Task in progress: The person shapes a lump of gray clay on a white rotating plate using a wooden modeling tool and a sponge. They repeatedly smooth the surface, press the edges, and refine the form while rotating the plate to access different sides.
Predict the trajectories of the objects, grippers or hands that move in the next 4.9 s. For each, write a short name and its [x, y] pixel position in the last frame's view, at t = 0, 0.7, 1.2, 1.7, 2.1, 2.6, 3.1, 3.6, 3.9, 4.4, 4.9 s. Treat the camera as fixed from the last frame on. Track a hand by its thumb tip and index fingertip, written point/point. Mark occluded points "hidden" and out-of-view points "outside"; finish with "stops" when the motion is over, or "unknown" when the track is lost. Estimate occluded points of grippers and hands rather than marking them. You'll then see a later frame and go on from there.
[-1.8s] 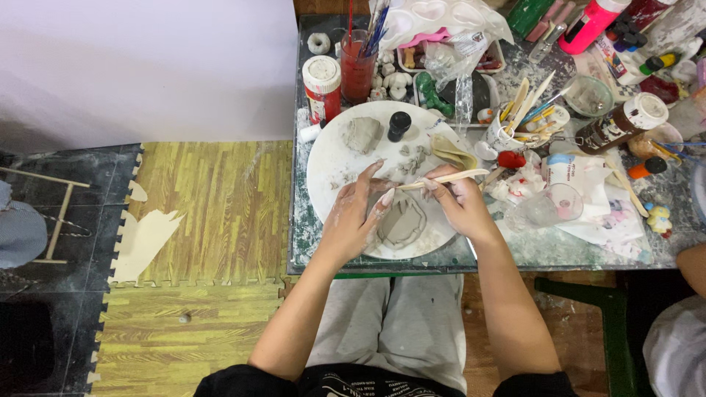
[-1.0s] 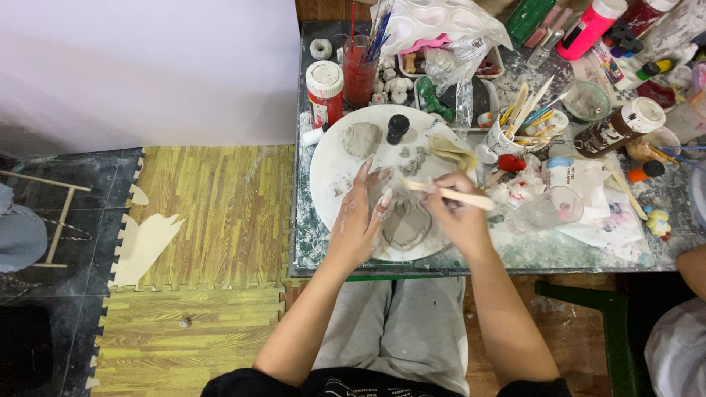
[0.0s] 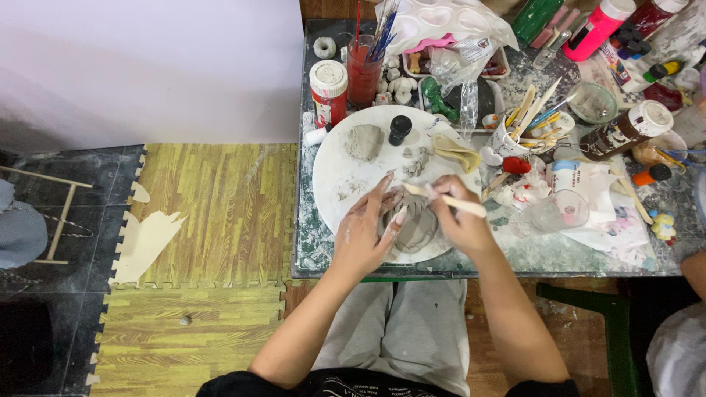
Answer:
wooden modeling tool: [446, 200] [436, 207] [473, 188] [465, 186] [459, 183] [442, 203] [452, 170] [435, 211] [438, 203] [444, 213] [435, 216]
left hand: [403, 217]/[389, 172] [404, 218]/[384, 172] [397, 213]/[384, 167] [392, 212]/[381, 167] [394, 211]/[382, 168] [397, 211]/[385, 168] [394, 211]/[384, 169] [392, 209]/[374, 171] [395, 207]/[376, 170] [397, 207]/[379, 169] [400, 209]/[382, 170]
right hand: [431, 194]/[433, 194] [428, 202]/[433, 197] [457, 183]/[461, 184] [450, 189]/[449, 190] [451, 188]/[445, 185] [429, 205]/[423, 205] [433, 178]/[435, 180] [422, 201]/[428, 200] [422, 195]/[429, 196] [435, 190]/[422, 193] [437, 200]/[432, 199]

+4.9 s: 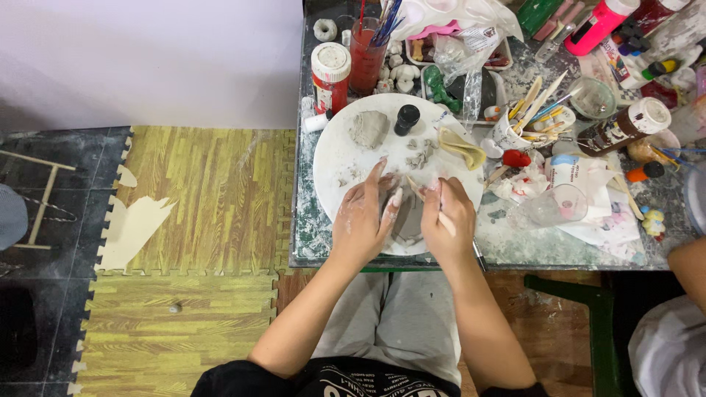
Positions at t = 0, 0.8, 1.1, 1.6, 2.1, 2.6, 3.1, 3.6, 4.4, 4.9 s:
wooden modeling tool: [432, 207] [459, 188] [473, 182] [450, 183] [449, 172] [473, 168] [463, 210] [475, 187] [409, 151] [409, 147]
left hand: [399, 200]/[380, 160] [394, 198]/[383, 157] [393, 203]/[384, 160] [403, 211]/[391, 163] [393, 200]/[378, 157] [390, 200]/[392, 167] [377, 207]/[375, 175] [384, 212]/[366, 165] [377, 206]/[360, 162] [385, 215]/[367, 165]
right hand: [435, 191]/[430, 191] [441, 180]/[452, 191] [452, 171]/[459, 179] [442, 181]/[445, 171] [440, 175]/[436, 172] [468, 165]/[461, 160] [454, 206]/[449, 201] [471, 184]/[467, 178] [399, 157]/[400, 155] [395, 152]/[398, 160]

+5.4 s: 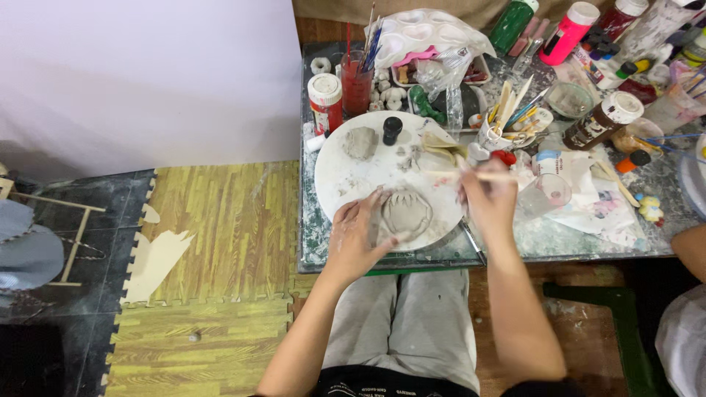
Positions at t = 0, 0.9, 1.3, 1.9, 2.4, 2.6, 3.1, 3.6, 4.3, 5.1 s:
wooden modeling tool: [468, 175] [481, 220] [433, 198] [431, 199] [435, 196] [433, 191] [434, 189] [436, 188] [448, 177] [445, 247]
left hand: [393, 242]/[377, 187] [414, 256]/[383, 186] [413, 238]/[384, 177] [411, 233]/[384, 177] [414, 232]/[383, 176] [413, 231]/[384, 176] [410, 233]/[381, 177] [408, 230]/[382, 177] [407, 229]/[389, 181] [405, 229]/[408, 199]
right hand: [463, 167]/[471, 177] [476, 217]/[470, 216] [425, 198]/[429, 202] [420, 195]/[425, 206] [430, 192]/[431, 198] [422, 190]/[424, 198] [421, 186]/[427, 196] [425, 182]/[427, 193] [443, 164]/[441, 173] [438, 235]/[439, 234]

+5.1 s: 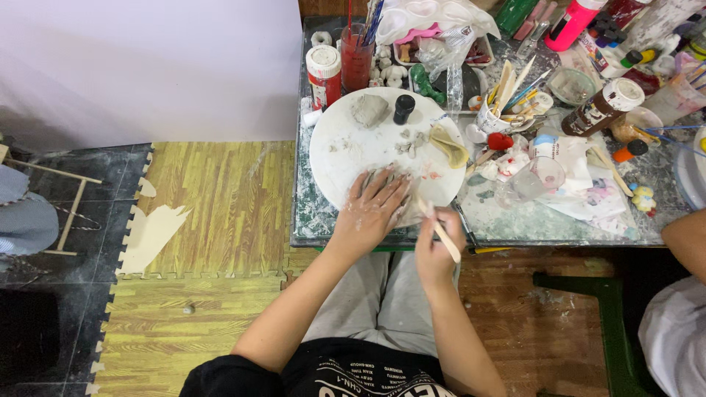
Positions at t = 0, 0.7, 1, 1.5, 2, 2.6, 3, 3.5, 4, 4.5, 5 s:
wooden modeling tool: [438, 229] [424, 237] [464, 228] [482, 237] [453, 216] [439, 172] [431, 164] [476, 187] [449, 158] [428, 161] [416, 171]
folded yellow sponge: [448, 146] [448, 146] [448, 146] [448, 146] [448, 146] [448, 146] [448, 146] [448, 146] [448, 146] [448, 146] [459, 175]
flat carved gray clay piece: [394, 191] [394, 191] [394, 191] [394, 191] [394, 191] [394, 191] [394, 191] [405, 193] [385, 190] [364, 187] [349, 172]
left hand: [400, 210]/[404, 181] [400, 213]/[411, 182] [398, 216]/[409, 193] [394, 209]/[393, 171] [381, 200]/[386, 147] [409, 184]/[427, 157] [412, 186]/[429, 164] [416, 192]/[429, 167] [394, 197]/[412, 162] [370, 217]/[375, 159] [351, 199]/[337, 143]
right hand: [431, 217]/[432, 216] [415, 218]/[419, 220] [449, 216]/[452, 219] [459, 218]/[463, 212] [438, 213]/[441, 206] [435, 219]/[436, 208] [436, 215]/[436, 206] [469, 218]/[477, 213] [435, 201]/[437, 178] [414, 219]/[414, 186] [449, 180]/[467, 151]

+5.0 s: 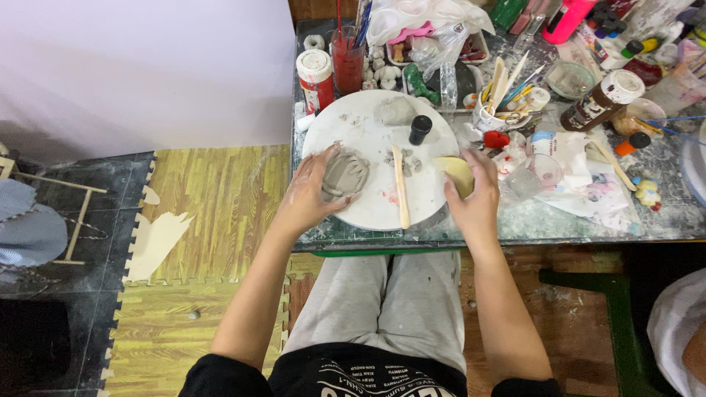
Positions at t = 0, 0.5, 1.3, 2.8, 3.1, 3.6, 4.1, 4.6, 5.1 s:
folded yellow sponge: [456, 174] [461, 181] [388, 208] [403, 236] [396, 232] [406, 236] [423, 220] [419, 222] [459, 213]
flat carved gray clay piece: [344, 175] [342, 174] [354, 190] [398, 175] stops
left hand: [350, 201]/[333, 146] [345, 192]/[336, 143] [363, 206]/[349, 172] [373, 208]/[354, 176] [379, 210]/[357, 179] [382, 214]/[362, 183] [381, 222]/[364, 189] [360, 231]/[365, 200] [372, 228]/[365, 195]
right hand: [447, 179]/[465, 150] [455, 184]/[466, 161] [398, 204]/[395, 186] [419, 225]/[420, 215] [407, 231]/[408, 215] [420, 232]/[420, 216] [430, 224]/[428, 208] [437, 234]/[428, 219] [473, 223]/[462, 205]

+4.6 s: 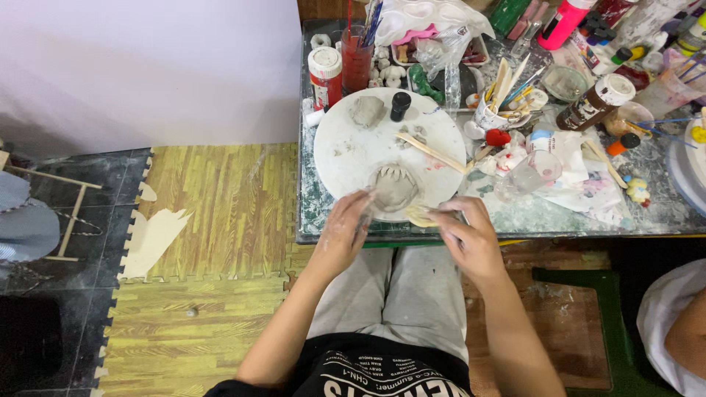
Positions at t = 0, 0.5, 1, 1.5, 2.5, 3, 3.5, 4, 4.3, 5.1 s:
folded yellow sponge: [424, 216] [463, 207] [460, 218] [444, 207] [455, 208] [441, 199] [458, 198] [421, 183] [428, 181] [429, 182]
left hand: [364, 227]/[370, 195] [375, 224]/[369, 191] [393, 230]/[381, 167] [403, 228]/[388, 177] [408, 228]/[393, 180] [413, 227]/[398, 181] [417, 224]/[397, 181] [414, 217]/[405, 183] [419, 217]/[413, 184] [423, 215]/[406, 184]
right hand: [438, 229]/[431, 214] [474, 218]/[464, 201] [451, 227]/[450, 204] [448, 214]/[440, 200] [449, 213]/[449, 202] [448, 209]/[445, 198] [448, 202]/[450, 191] [430, 193]/[431, 183] [433, 193]/[435, 182] [437, 192]/[436, 182]

